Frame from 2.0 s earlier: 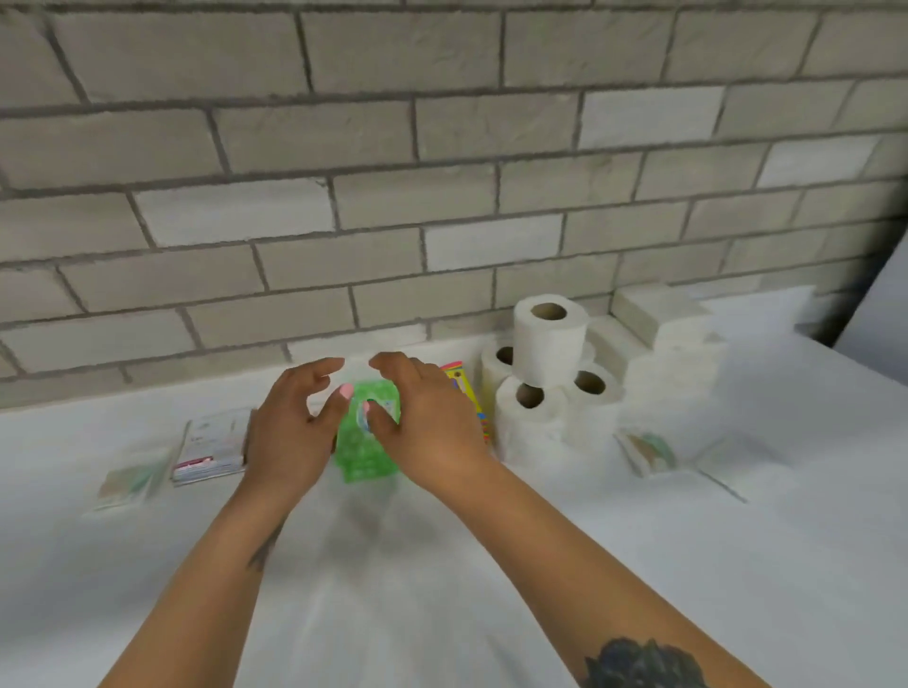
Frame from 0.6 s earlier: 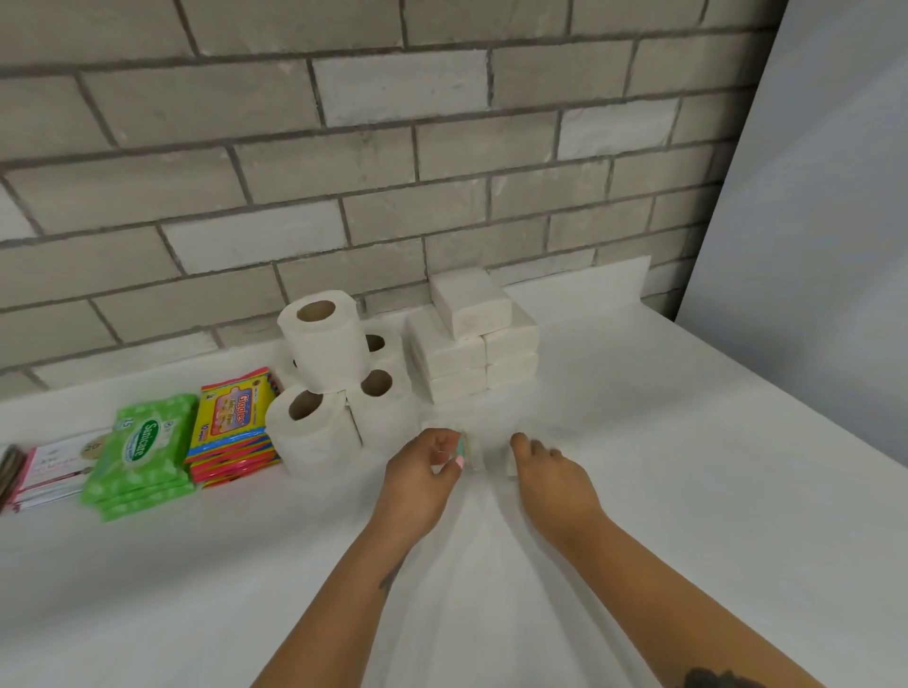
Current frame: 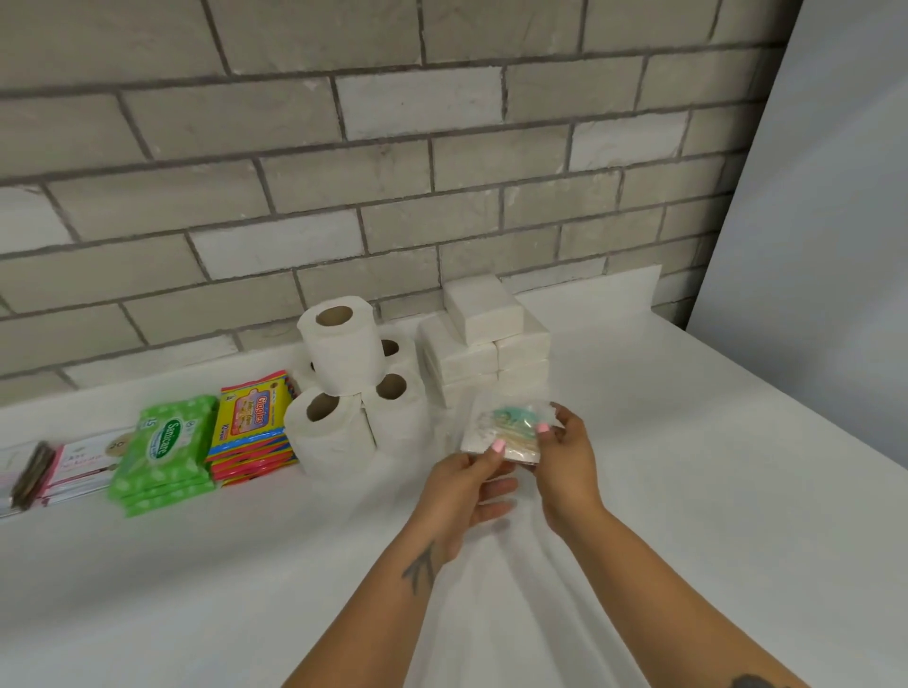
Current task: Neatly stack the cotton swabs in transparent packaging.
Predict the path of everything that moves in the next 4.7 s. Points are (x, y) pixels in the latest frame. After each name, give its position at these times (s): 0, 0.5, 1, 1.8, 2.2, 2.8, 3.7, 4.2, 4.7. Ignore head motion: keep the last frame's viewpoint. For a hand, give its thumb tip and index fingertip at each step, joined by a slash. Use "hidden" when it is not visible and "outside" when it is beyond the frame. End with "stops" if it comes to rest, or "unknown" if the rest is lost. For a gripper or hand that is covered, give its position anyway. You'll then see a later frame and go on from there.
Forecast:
clear packet of cotton swabs: (508, 430) (402, 446) (364, 461) (392, 450) (311, 465) (234, 520) outside outside outside
clear packet of cotton swabs: (468, 450) (469, 446) (469, 442) (402, 451) (320, 467) (244, 522) outside hidden hidden
left hand: (502, 442)/(511, 455) (379, 443)/(378, 433) (338, 449)/(337, 441) (362, 445)/(371, 434) (324, 473)/(310, 441) (238, 542)/(223, 513) outside outside outside
right hand: (539, 422)/(547, 400) (455, 437)/(463, 447) (458, 465)/(499, 446) (420, 431)/(424, 448) (334, 457)/(350, 456) (254, 523)/(270, 526) outside outside outside

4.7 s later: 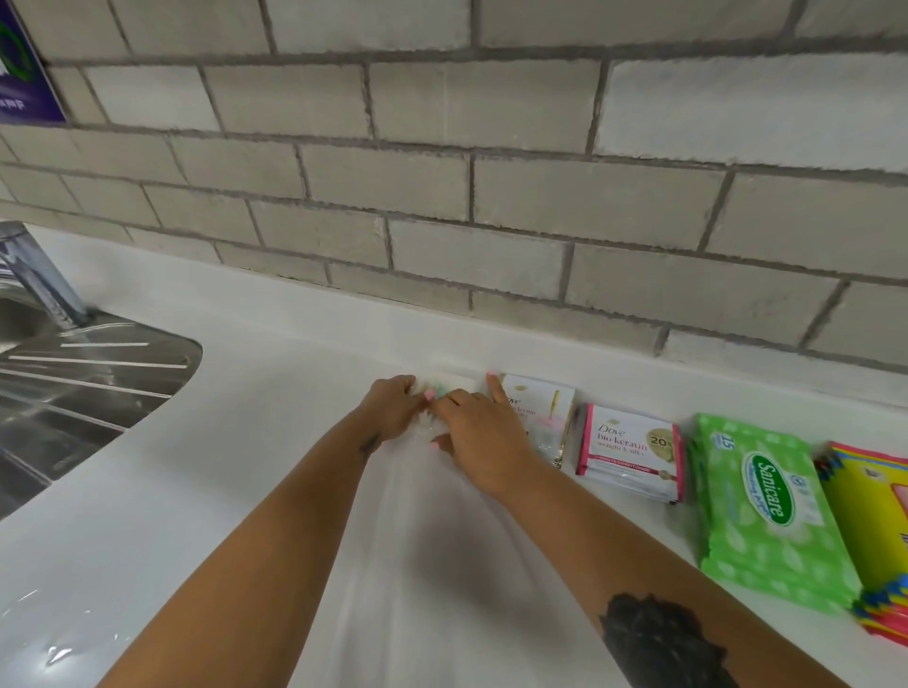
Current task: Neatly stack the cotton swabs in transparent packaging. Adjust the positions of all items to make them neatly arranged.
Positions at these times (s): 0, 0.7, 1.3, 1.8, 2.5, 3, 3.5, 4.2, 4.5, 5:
left hand: (433, 393)/(422, 408) (433, 350)/(423, 343) (639, 359)/(629, 323) outside unknown
right hand: (434, 429)/(429, 386) (453, 409)/(451, 368) (706, 425)/(743, 336) outside unknown

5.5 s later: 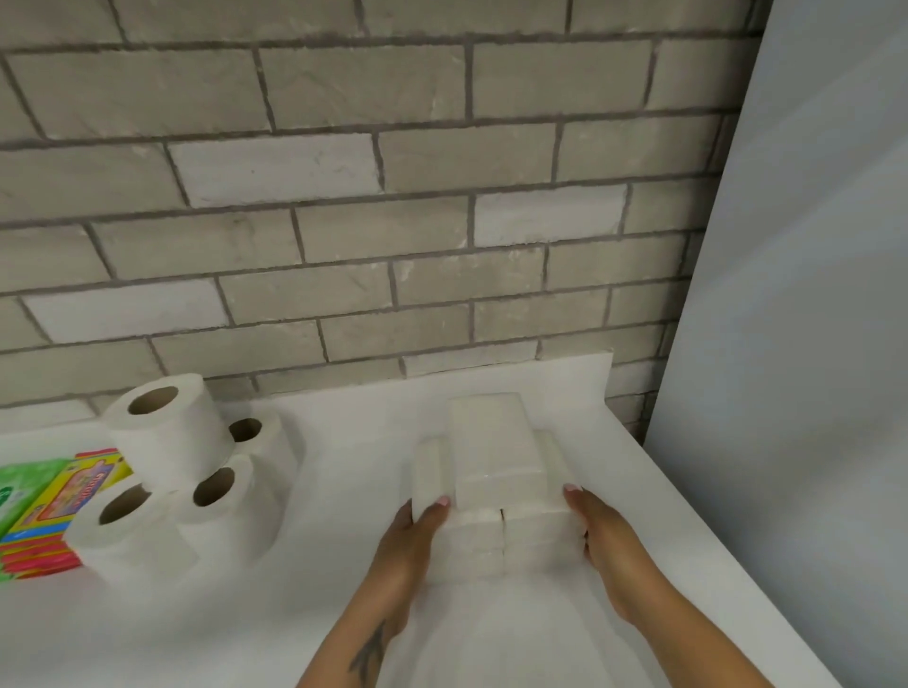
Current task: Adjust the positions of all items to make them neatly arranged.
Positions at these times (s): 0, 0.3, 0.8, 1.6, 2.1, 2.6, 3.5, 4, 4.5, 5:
stack of white tissue packs: (497, 484) (505, 438) (517, 414) (518, 404) stops
stack of toilet paper rolls: (179, 478) (179, 478) (179, 478) (179, 478) (179, 478) (179, 478) (201, 475) (217, 513) (301, 530) (298, 526)
left hand: (450, 496)/(448, 488) (468, 449)/(462, 450) (486, 412)/(471, 424) (483, 403)/(450, 414) (416, 403)/(409, 395) (61, 488)/(52, 458) (161, 488)/(180, 446) (175, 525)/(193, 480) (261, 533)/(275, 486) (211, 518)/(225, 472)
right hand: (565, 486)/(557, 479) (568, 444)/(553, 448) (574, 409)/(570, 417) (572, 393)/(572, 395) (574, 377)/(586, 349) (308, 444)/(324, 410) (231, 476)/(247, 431) (259, 504)/(266, 455) (346, 517)/(347, 466) (387, 484)/(404, 451)

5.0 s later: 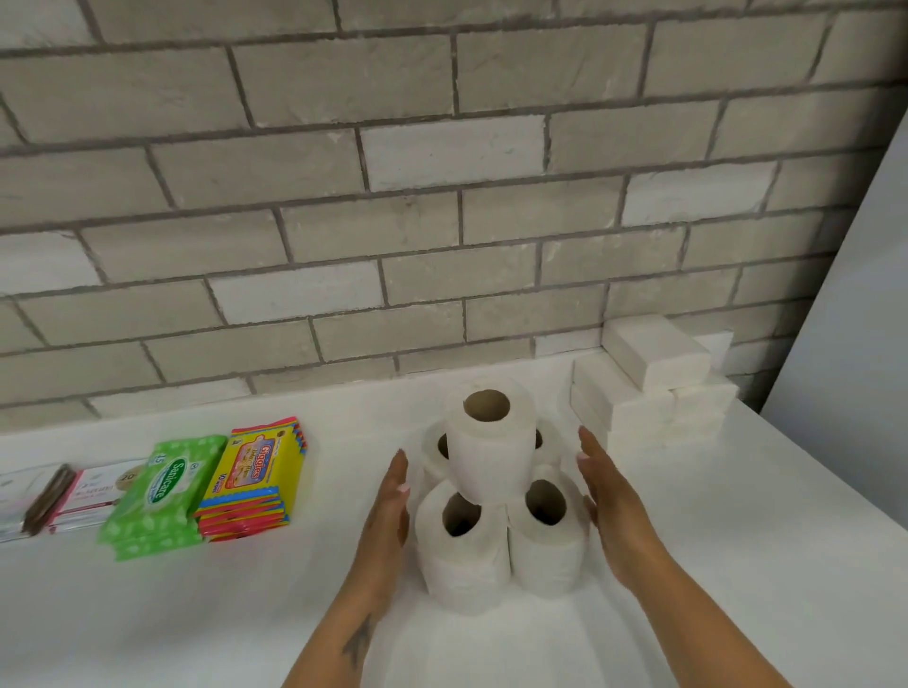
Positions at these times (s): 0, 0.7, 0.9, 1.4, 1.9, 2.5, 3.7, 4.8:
stack of toilet paper rolls: (495, 492) (512, 441) (512, 424) stops
stack of yellow and red wipe packs: (253, 478) (253, 478) (253, 478) (253, 478) (253, 478) (253, 478) (253, 477) (289, 543)
left hand: (425, 483)/(408, 443) (475, 457)/(461, 423) (477, 437)/(465, 409) (473, 432)/(461, 403) (455, 423)/(432, 400) (258, 500)/(262, 477) (241, 459)/(255, 459) (277, 532)/(286, 526)
right hand: (573, 454)/(574, 424) (556, 440)/(540, 411) (553, 421)/(544, 395) (551, 416)/(550, 392) (563, 414)/(578, 384) (423, 456)/(422, 422) (269, 449)/(267, 446) (298, 532)/(290, 507)

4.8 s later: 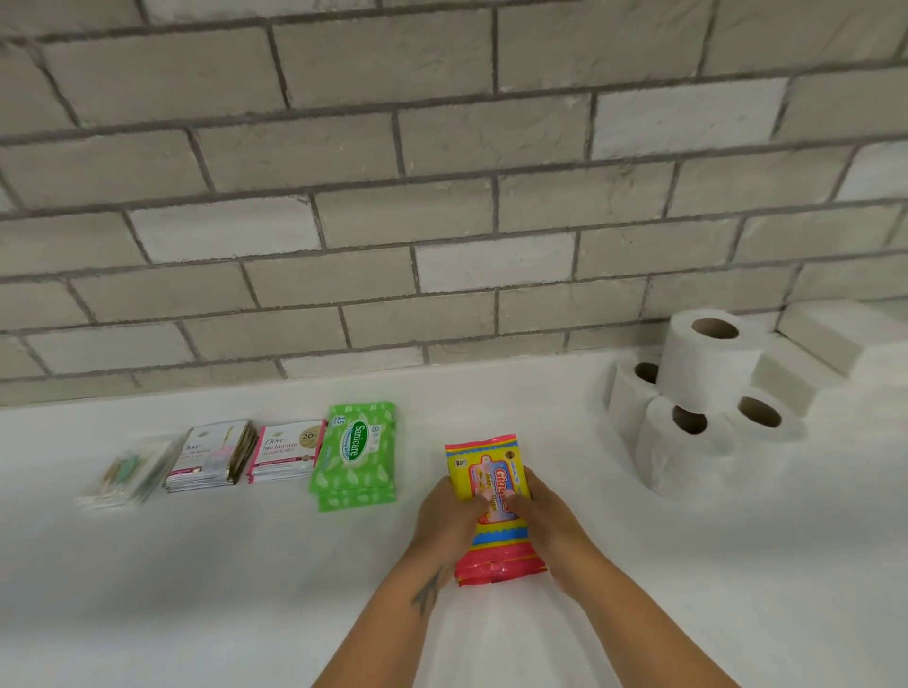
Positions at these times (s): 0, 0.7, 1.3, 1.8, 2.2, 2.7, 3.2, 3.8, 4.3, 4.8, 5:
stack of yellow and red wipe packs: (492, 506) (578, 536) (594, 536) (575, 486) (562, 446) (558, 432) (558, 429) (559, 427) (566, 430) stops
left hand: (490, 494)/(498, 489) (578, 523)/(569, 505) (610, 538)/(598, 504) (598, 546)/(570, 447) (581, 510)/(563, 416) (572, 495)/(557, 404) (572, 489)/(557, 402) (556, 447)/(540, 386) (428, 447)/(415, 417) (302, 453)/(296, 419) (305, 456)/(300, 422)
right hand: (504, 496)/(490, 471) (594, 525)/(579, 501) (600, 541)/(583, 504) (597, 529)/(579, 453) (574, 476)/(565, 414) (575, 463)/(557, 409) (577, 457)/(560, 402) (571, 430)/(571, 381) (482, 441)/(490, 392) (379, 445)/(404, 405) (363, 445)/(390, 412)

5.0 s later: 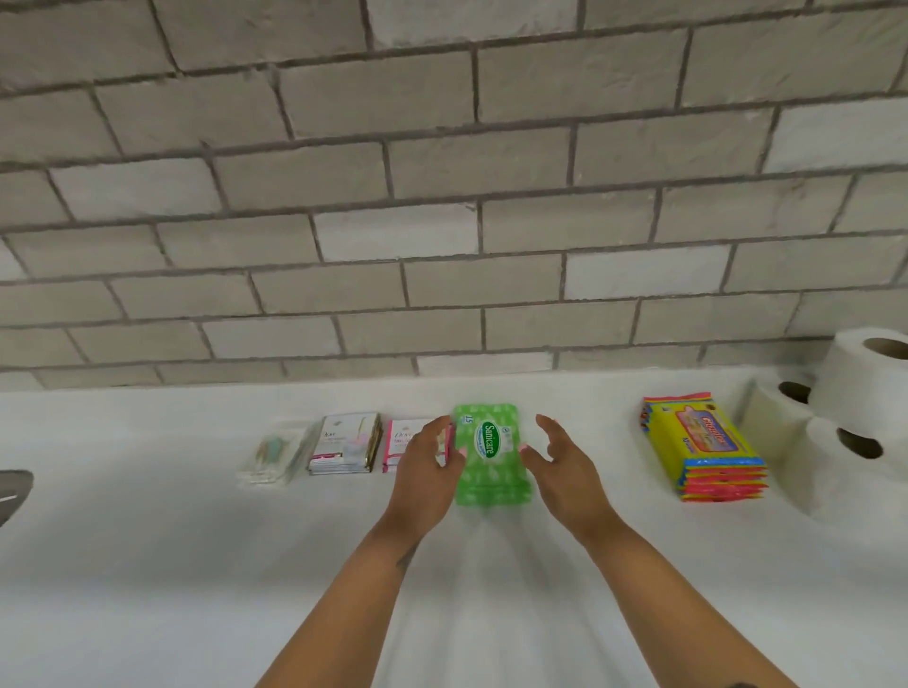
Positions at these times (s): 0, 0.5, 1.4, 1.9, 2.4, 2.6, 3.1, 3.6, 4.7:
stack of green Sanicare wipe packs: (490, 452) (489, 449) (508, 492) (568, 526) (622, 532) (616, 533) (612, 503) (602, 461) (599, 445)
left hand: (461, 448)/(450, 415) (478, 452)/(465, 418) (510, 503)/(494, 462) (574, 547)/(564, 503) (670, 595)/(603, 487) (637, 606)/(608, 502) (622, 566)/(608, 478) (613, 517)/(600, 442) (605, 496)/(596, 426)
right hand: (519, 442)/(536, 413) (508, 442)/(514, 420) (526, 503)/(518, 464) (588, 542)/(579, 493) (652, 577)/(629, 489) (643, 605)/(615, 510) (638, 545)/(619, 474) (621, 502)/(607, 437) (620, 483)/(604, 422)

